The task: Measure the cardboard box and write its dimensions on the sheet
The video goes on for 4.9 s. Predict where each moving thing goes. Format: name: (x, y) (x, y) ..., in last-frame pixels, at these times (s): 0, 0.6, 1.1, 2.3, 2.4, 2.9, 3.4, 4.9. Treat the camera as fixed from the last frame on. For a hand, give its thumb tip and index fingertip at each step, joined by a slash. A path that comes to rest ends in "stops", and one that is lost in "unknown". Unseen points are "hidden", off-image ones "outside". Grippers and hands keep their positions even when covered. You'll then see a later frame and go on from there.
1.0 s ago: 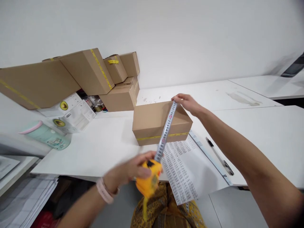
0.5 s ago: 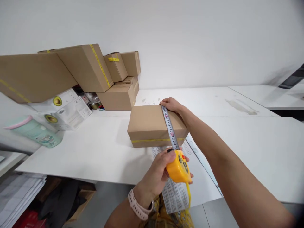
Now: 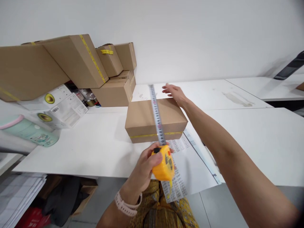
yellow tape measure: (163, 163) (118, 140) (152, 169) (183, 187) (183, 187) (176, 199) (165, 188) (163, 129)
black and clear pen: (210, 156) (210, 156) (210, 156) (210, 156) (210, 156) (210, 156) (210, 156) (212, 147)
left hand: (162, 153)/(166, 147) (114, 134)/(118, 130) (149, 160)/(159, 149) (174, 167)/(183, 163) (174, 168)/(184, 163) (186, 213)/(182, 177) (173, 203)/(162, 163) (177, 143)/(182, 142)
right hand: (166, 85)/(165, 92) (182, 99)/(180, 99) (170, 98)/(171, 100) (151, 102)/(159, 102) (151, 101)/(159, 102) (170, 79)/(180, 84) (177, 170)/(176, 167) (211, 145)/(213, 148)

